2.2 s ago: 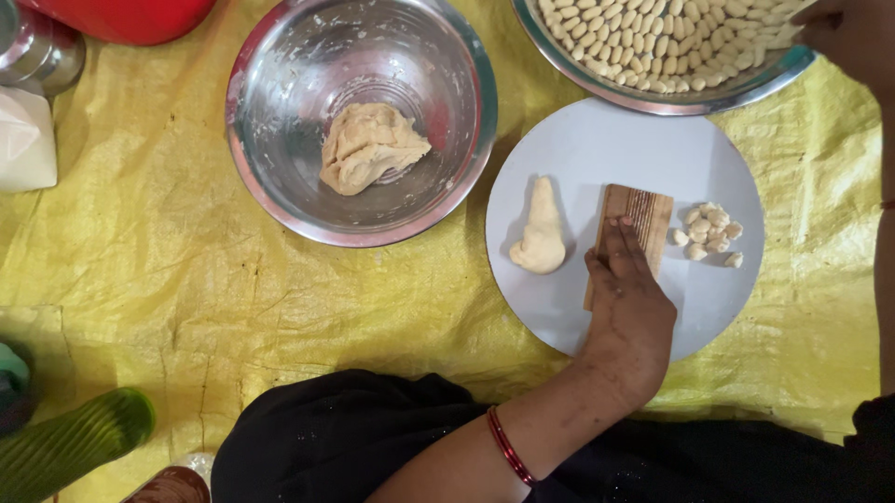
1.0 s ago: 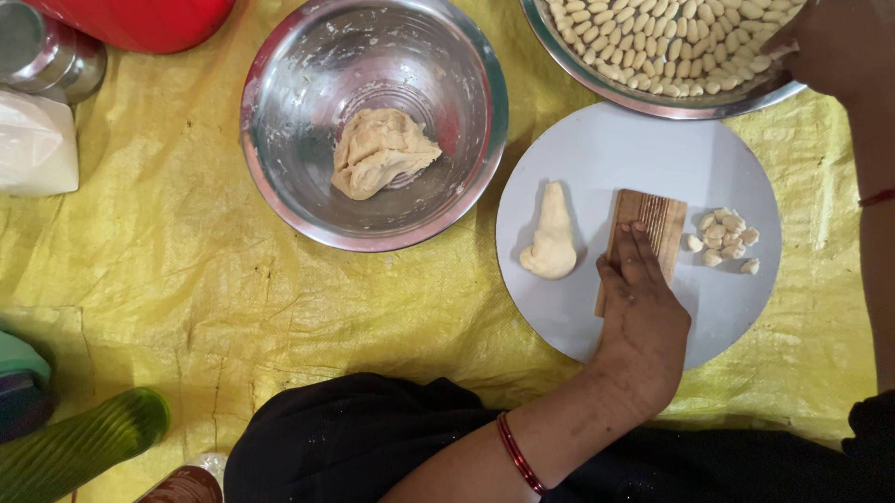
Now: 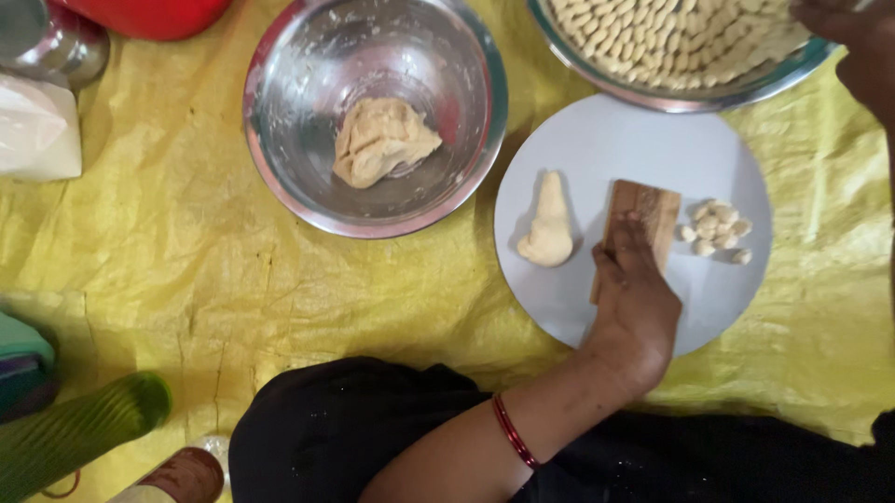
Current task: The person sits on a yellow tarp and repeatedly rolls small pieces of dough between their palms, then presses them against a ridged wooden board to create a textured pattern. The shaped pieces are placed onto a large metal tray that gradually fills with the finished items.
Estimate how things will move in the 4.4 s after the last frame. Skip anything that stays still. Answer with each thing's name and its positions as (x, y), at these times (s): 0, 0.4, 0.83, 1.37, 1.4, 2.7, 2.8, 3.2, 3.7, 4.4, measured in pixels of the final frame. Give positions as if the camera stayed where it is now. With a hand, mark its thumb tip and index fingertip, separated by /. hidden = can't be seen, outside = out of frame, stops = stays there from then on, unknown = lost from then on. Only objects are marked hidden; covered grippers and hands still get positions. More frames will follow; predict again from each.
left hand: (625, 307)/(632, 243) (620, 326)/(625, 272) outside/(630, 468) outside outside (795, 184)/(771, 191) (736, 181)/(699, 196) (680, 146)/(682, 135) (686, 184)/(747, 144) (582, 180)/(620, 95)
right hand: (826, 48)/(792, 41) outside outside outside outside (825, 253)/(840, 232) (790, 255)/(819, 230) (794, 225)/(812, 201) (673, 276)/(718, 158) (631, 325)/(648, 209)

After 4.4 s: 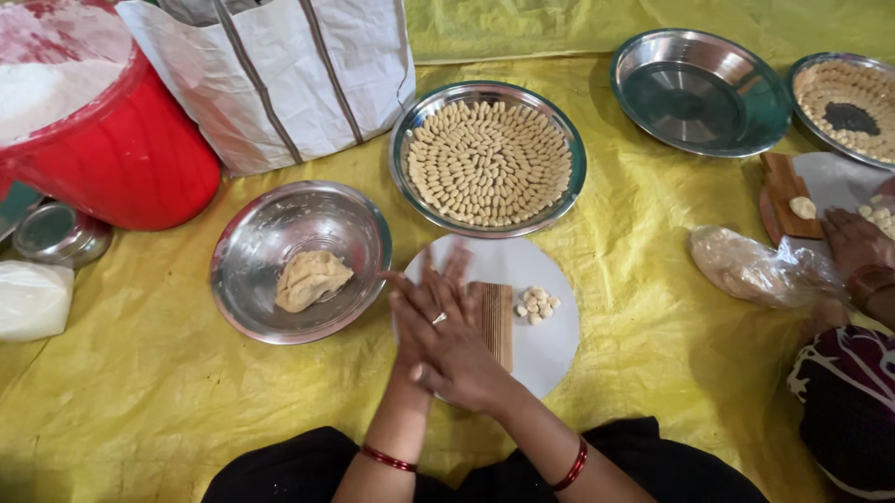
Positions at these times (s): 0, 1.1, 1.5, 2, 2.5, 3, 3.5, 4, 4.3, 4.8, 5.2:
small dough piece: hidden hidden hidden (450, 323) (508, 288) (488, 310) (499, 282) (498, 259) stops
left hand: (385, 283)/(408, 241) (428, 277)/(499, 270) (427, 274)/(468, 290) (391, 263)/(464, 237) (483, 313)/(463, 281) (482, 347)/(462, 296) (482, 353)/(460, 299) (473, 360)/(455, 321) (446, 435)/(393, 354) outside outside
right hand: (410, 357)/(402, 288) (407, 350)/(409, 271) (407, 354)/(396, 276) (458, 337)/(456, 314) (505, 283)/(507, 273) (485, 316)/(492, 290) (494, 272)/(507, 257) (575, 311)/(586, 284) outside outside outside

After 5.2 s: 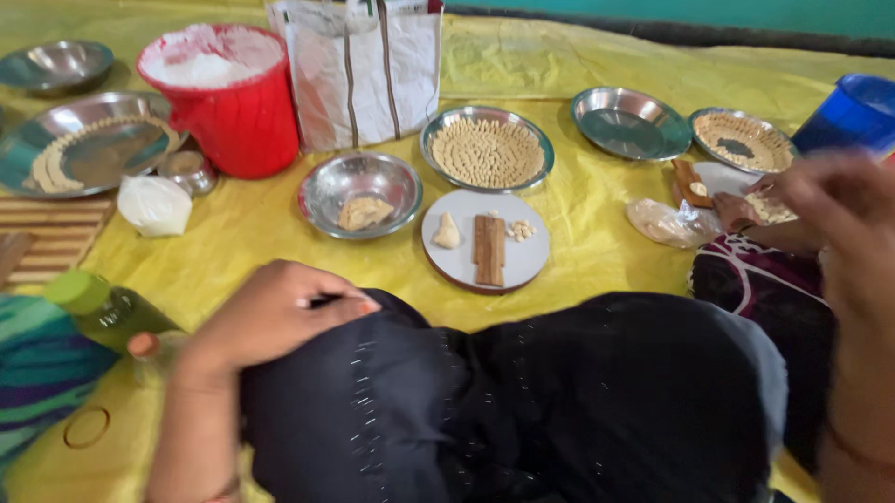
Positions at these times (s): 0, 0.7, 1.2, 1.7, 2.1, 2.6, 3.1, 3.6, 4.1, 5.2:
small dough piece: hidden hidden hidden hidden hidden hidden hidden (482, 202) (509, 210) (497, 211)
left hand: (365, 311)/(366, 305) (429, 288)/(414, 272) (518, 181)/(523, 187) (489, 204)/(510, 199) (480, 187)/(503, 182) (467, 193)/(497, 188) (464, 203)/(506, 200) (452, 184)/(492, 177) (492, 262)/(485, 242) (493, 262)/(491, 237)
right hand: (791, 188)/(794, 184) (542, 218)/(535, 207) (540, 238)/(542, 231) (488, 218)/(484, 180) (459, 217)/(458, 171) (470, 204)/(470, 158) (451, 221)/(456, 193) (486, 215)/(484, 202) (509, 223)/(513, 221) (503, 223)/(509, 213)

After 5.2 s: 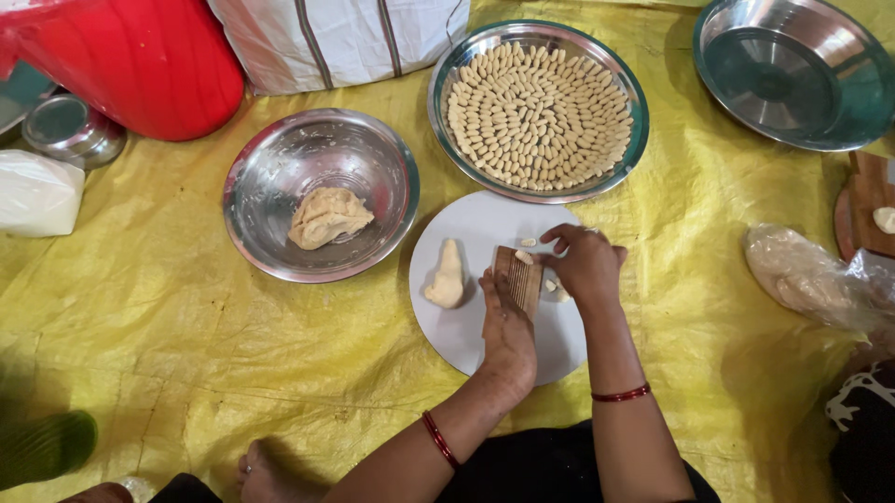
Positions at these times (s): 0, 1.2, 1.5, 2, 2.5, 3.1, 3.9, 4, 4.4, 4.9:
small dough piece: (523, 257) (523, 224) (523, 216) (519, 218) stops
small dough piece: hidden hidden (569, 267) hidden hidden hidden (508, 254) (511, 249) (514, 251) (518, 253)
left hand: (504, 340)/(507, 292) (526, 251)/(527, 240) (512, 215)/(525, 209) (516, 198)/(548, 190) (543, 219)/(585, 217) (540, 241)/(525, 184) (474, 184)/(542, 185) (474, 178)/(535, 177) (512, 287)/(499, 261) (499, 283)/(494, 240)
right hand: (532, 264)/(545, 246) (577, 273)/(583, 253) (566, 287)/(571, 264) (555, 249)/(561, 235) (511, 248)/(542, 169) (488, 277)/(524, 187) (516, 256)/(519, 240) (508, 252)/(513, 246) (526, 275)/(532, 262) (512, 283)/(521, 257)

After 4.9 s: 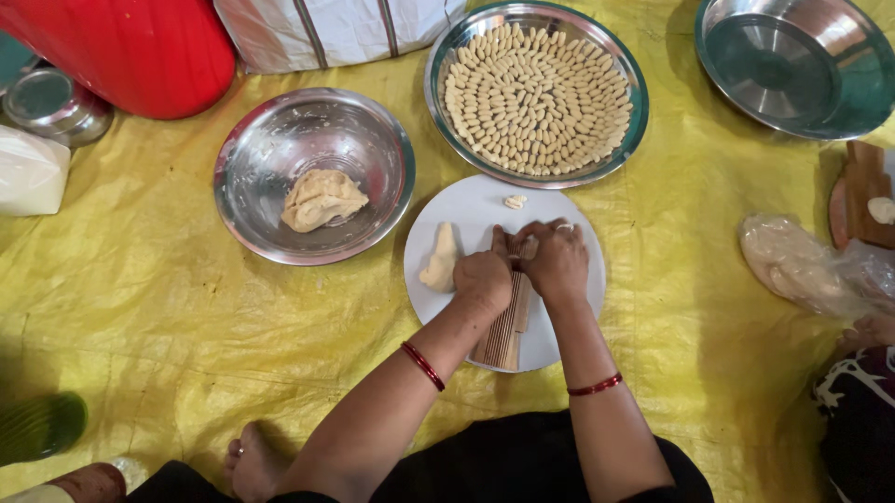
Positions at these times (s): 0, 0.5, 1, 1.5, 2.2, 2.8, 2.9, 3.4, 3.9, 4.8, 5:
small dough piece: (518, 233) (522, 236) (559, 219) stops
small dough piece: hidden hidden hidden (563, 256) hidden hidden hidden hidden (500, 264) (520, 258) (520, 251)
left hand: (499, 265)/(494, 223) (496, 274)/(493, 224) (499, 268)/(494, 221) (495, 260)/(493, 223) (514, 198)/(556, 189) (507, 207)/(554, 201) (517, 209)/(567, 204) (481, 189)/(554, 189) (463, 204)/(518, 208) (508, 300)/(485, 227) (505, 273)/(484, 221)
right hand: (511, 265)/(521, 239) (529, 227)/(554, 206) (576, 244)/(590, 233) (561, 260)/(571, 246) (496, 246)/(492, 186) (495, 241)/(481, 180) (483, 239)/(485, 165) (434, 274)/(435, 194) (500, 212)/(477, 182) (516, 263)/(521, 252) (515, 269)/(516, 259)

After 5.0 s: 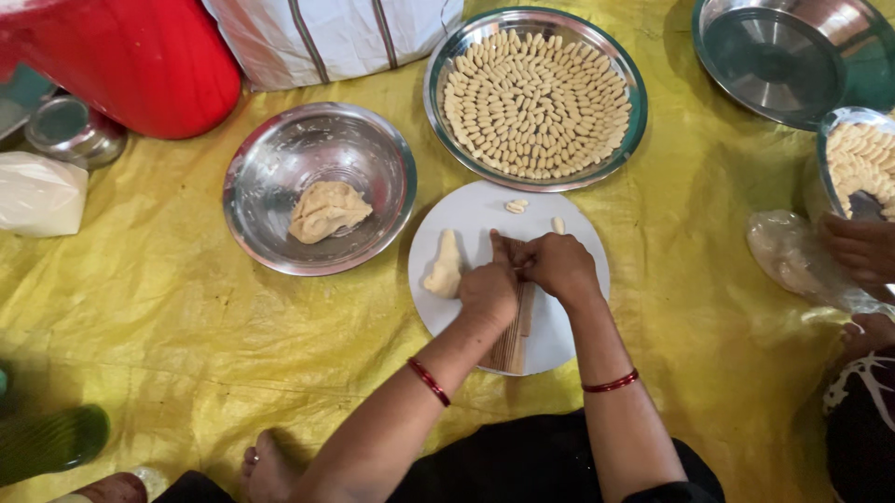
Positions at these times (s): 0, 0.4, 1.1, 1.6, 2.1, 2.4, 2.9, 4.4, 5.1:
small dough piece: (522, 259) (519, 243) (515, 217) (515, 217) (515, 217) (515, 217) (515, 217) hidden hidden
small dough piece: hidden hidden hidden (565, 263) (521, 246) (520, 242) (513, 248) hidden hidden
left hand: (513, 280)/(489, 230) (511, 290)/(493, 233) (501, 290)/(486, 235) (503, 304)/(481, 242) (504, 243)/(492, 218) (507, 232)/(531, 238) (509, 252)/(511, 241) (468, 245)/(514, 224) (433, 220)/(501, 201)
right hand: (522, 275)/(523, 265) (518, 266)/(530, 240) (544, 229)/(565, 221) (558, 266)/(574, 249) (522, 251)/(529, 236) (523, 243)/(526, 228) (557, 253)/(560, 238) (449, 269)/(457, 200) (422, 294)/(425, 203)

